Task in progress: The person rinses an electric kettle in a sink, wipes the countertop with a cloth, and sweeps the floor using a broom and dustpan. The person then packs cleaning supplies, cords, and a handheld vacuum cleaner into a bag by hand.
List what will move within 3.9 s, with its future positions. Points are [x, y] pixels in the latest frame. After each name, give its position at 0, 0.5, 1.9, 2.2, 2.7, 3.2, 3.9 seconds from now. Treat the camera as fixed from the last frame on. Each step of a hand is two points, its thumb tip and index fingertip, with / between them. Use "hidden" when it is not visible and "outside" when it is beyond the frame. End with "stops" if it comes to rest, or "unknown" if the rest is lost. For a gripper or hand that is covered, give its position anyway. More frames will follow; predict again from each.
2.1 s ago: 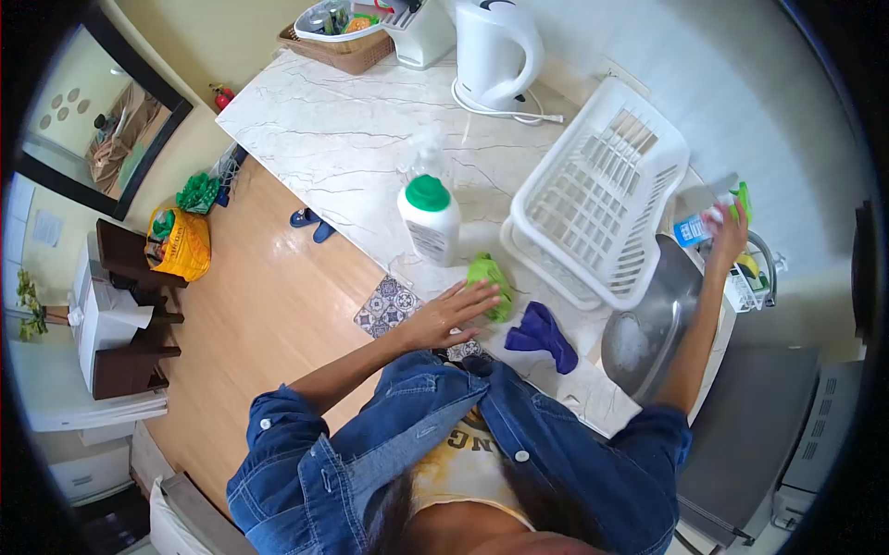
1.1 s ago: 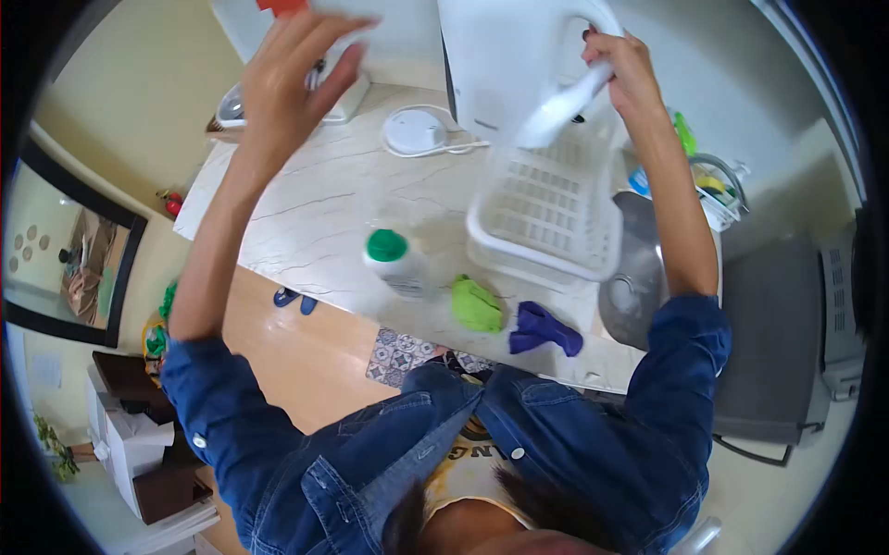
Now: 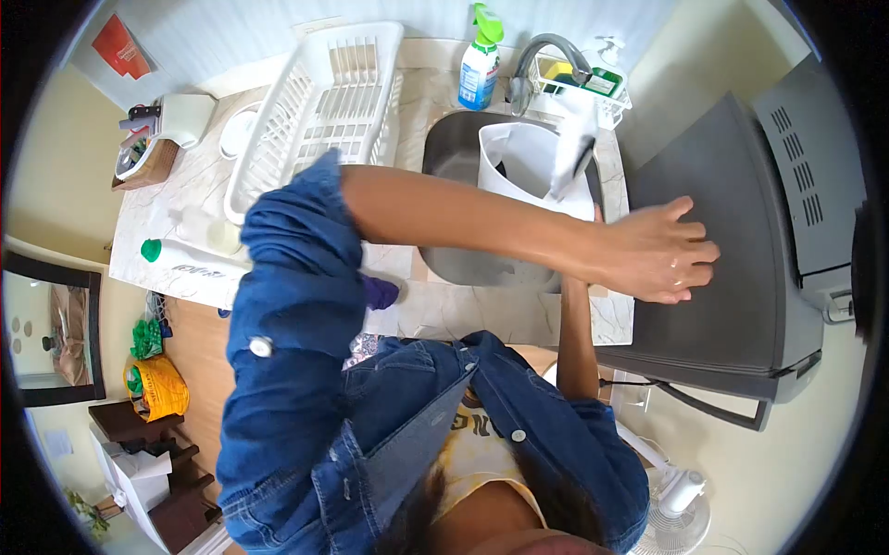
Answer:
white electric kettle: [533, 169] [551, 175] [549, 161] [545, 165] [532, 172] [538, 171] [540, 176]
metal faucet handle: [518, 94] [518, 94] [521, 88] [521, 92] [530, 87] [533, 88] [567, 77]
left hand: [679, 278]/[682, 255] [547, 154]/[537, 135] [512, 95]/[532, 91] [517, 105]/[532, 96] [518, 101]/[527, 95] [527, 105]/[533, 94] [537, 331]/[566, 388]
right hand: [571, 218]/[586, 201] [572, 216]/[583, 206] [584, 193]/[597, 176] [577, 196]/[591, 177] [564, 201]/[576, 181] stops

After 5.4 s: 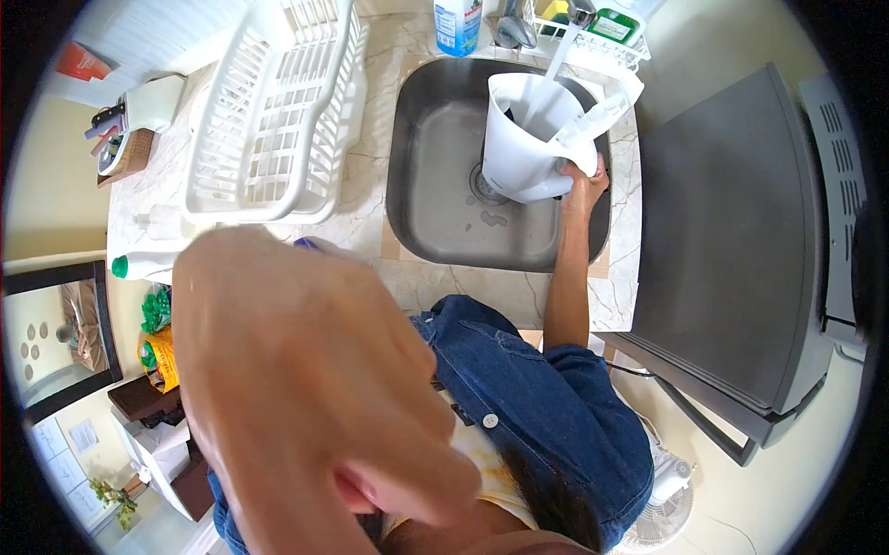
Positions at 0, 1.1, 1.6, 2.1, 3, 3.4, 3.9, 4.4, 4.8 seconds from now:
metal faucet handle: [511, 31] [523, 38] [531, 29] stops
left hand: [384, 442]/[429, 542] [536, 60]/[533, 40] stops

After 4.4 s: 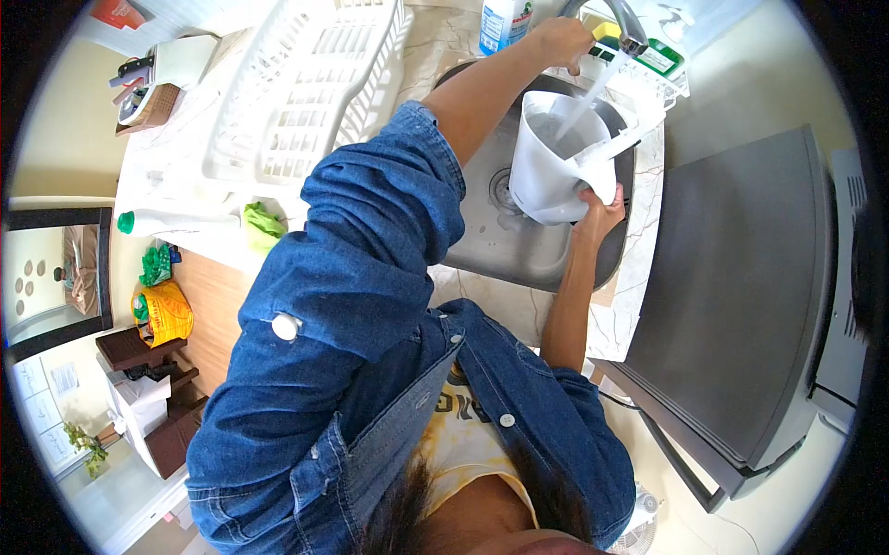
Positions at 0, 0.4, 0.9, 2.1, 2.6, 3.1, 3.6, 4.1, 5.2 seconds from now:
white electric kettle: [560, 160] [561, 160] [560, 161] [560, 160] [555, 172] [478, 269] [180, 96] [139, 76] [166, 70]
metal faucet handle: [575, 44] [575, 45] [574, 45] [572, 46] [556, 58] [330, 160] hidden hidden hidden
left hand: [573, 75]/[580, 54] [573, 74]/[581, 54] [572, 75]/[580, 56] [574, 71]/[575, 56] [527, 64]/[539, 64] outside unknown
right hand: [585, 193]/[599, 183] [585, 193]/[598, 184] [585, 193]/[597, 186] [584, 195]/[597, 185] [583, 212]/[602, 199] [660, 266]/[694, 210] unknown

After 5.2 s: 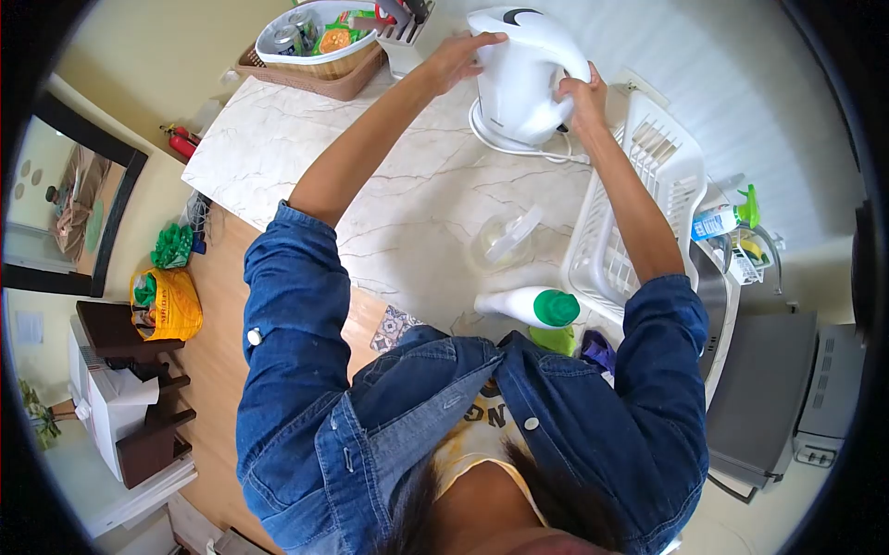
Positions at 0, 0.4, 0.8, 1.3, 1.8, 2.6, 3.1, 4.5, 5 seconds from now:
white electric kettle: [526, 76] [527, 75] [543, 80] [539, 92] stops
white bottle with green cap: [528, 305] [528, 305] [528, 305] [528, 305] [528, 305] [528, 305] [528, 305] [513, 272] [265, 141]
clear spray bottle: [504, 240] [504, 240] [504, 240] [504, 240] [504, 240] [504, 240] [504, 240] [451, 218] [204, 165]
white power cord with plug: [567, 158] [567, 158] [567, 158] [518, 134] [642, 33] [616, 114] stops
white plastic dish rack: [636, 205] [636, 205] [636, 205] [636, 205] [636, 205] [664, 221] [664, 220] [659, 234] [659, 234]
left hand: [502, 39]/[495, 36] [510, 37]/[504, 27] [530, 101]/[515, 90] [485, 95]/[489, 93] [651, 15]/[645, 10] [653, 209]/[638, 203] [649, 205]/[641, 198] [466, 262]/[454, 213] [230, 180]/[213, 154]
right hand: [564, 87]/[568, 68] [561, 89]/[568, 73] [573, 104]/[576, 86] [592, 91]/[608, 63] [657, 31]/[666, 25] [627, 102]/[622, 106] [625, 103]/[620, 109] [504, 320]/[513, 298] [282, 188]/[299, 174]

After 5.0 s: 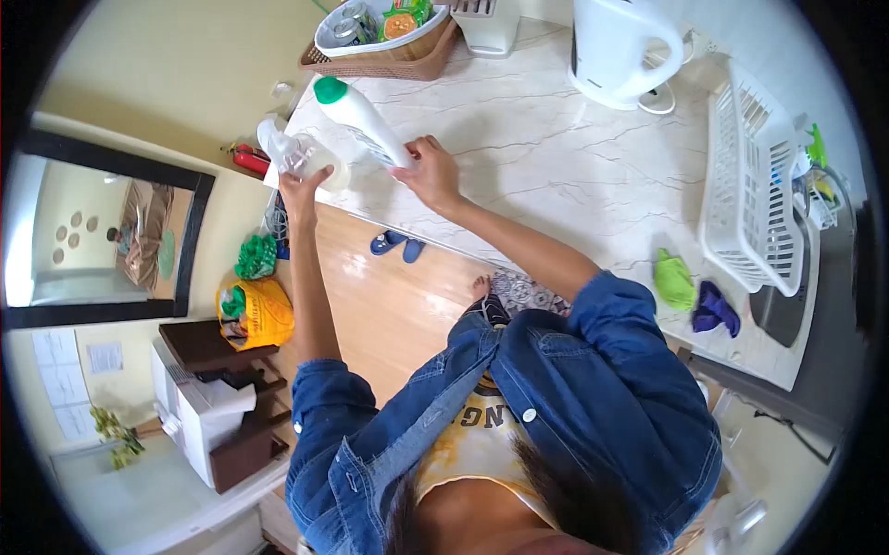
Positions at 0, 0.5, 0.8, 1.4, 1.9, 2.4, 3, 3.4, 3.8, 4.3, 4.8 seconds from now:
white bottle with green cap: [364, 125] [315, 144] [269, 192] [258, 251] [248, 247] [266, 246] [261, 248] [264, 262] [259, 275] stops
clear spray bottle: [303, 155] [304, 161] [268, 223] [241, 293] [235, 267] [244, 261] [251, 265] [264, 258] [277, 251] [277, 269] [247, 263]
left hand: [333, 169]/[305, 147] [323, 176]/[298, 155] [277, 235]/[261, 216] [241, 293]/[236, 289] [240, 265]/[230, 268] [252, 259]/[243, 258] [257, 266]/[254, 266] [265, 287]/[265, 285] [254, 285]/[257, 281] [248, 282]/[249, 279] [230, 282]/[231, 278]
right hand: [394, 168]/[409, 152] [336, 157]/[333, 109] [260, 211]/[245, 184] [246, 243]/[252, 233] [244, 247]/[247, 238] [258, 249]/[257, 241] [251, 247]/[252, 240] [253, 260]/[256, 251] [270, 259]/[269, 251] [281, 274]/[286, 270] [254, 271]/[257, 267]

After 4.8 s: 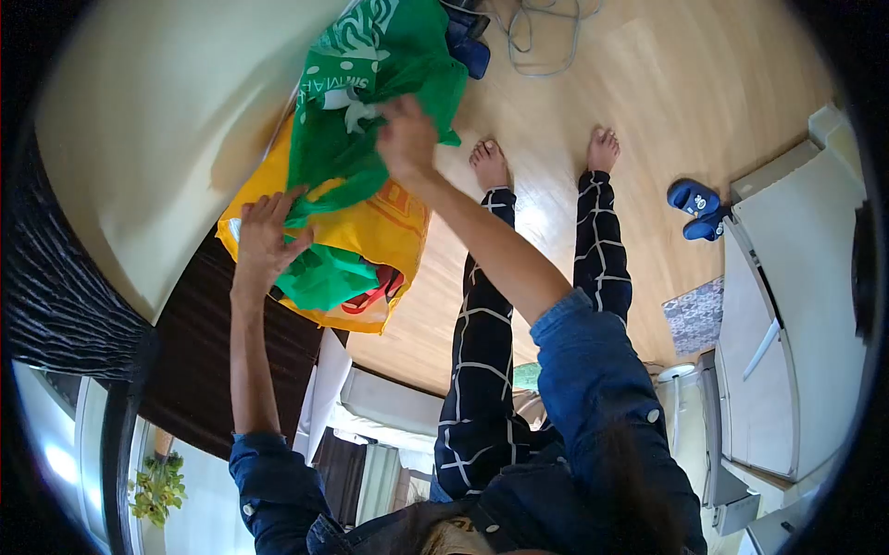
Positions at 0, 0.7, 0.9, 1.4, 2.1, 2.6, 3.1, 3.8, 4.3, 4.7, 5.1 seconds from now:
green printed tote bag: [375, 97] [333, 96] [335, 93] [410, 124] [360, 116] [375, 105] [390, 119] stops
lime green cloth: hidden hidden hidden hidden hidden hidden [746, 478] [746, 478] [747, 478] [743, 501] [742, 519]
left hand: [298, 224]/[298, 203] [251, 260]/[237, 263] [239, 233]/[222, 220] [368, 326]/[356, 283] [213, 231]/[204, 235] [241, 214]/[203, 201] [487, 383]/[476, 363] [763, 514]/[764, 514] [749, 490]/[750, 491] [744, 505]/[747, 505] [740, 526]/[750, 524]
right hand: [381, 133]/[387, 113] [307, 181]/[301, 170] [311, 206]/[305, 196] [457, 208]/[457, 199] [642, 260]/[648, 244] [628, 412]/[627, 404] [574, 454]/[573, 448] [726, 493]/[728, 491] [745, 480]/[748, 481] [740, 499]/[743, 500] [743, 514]/[750, 513]

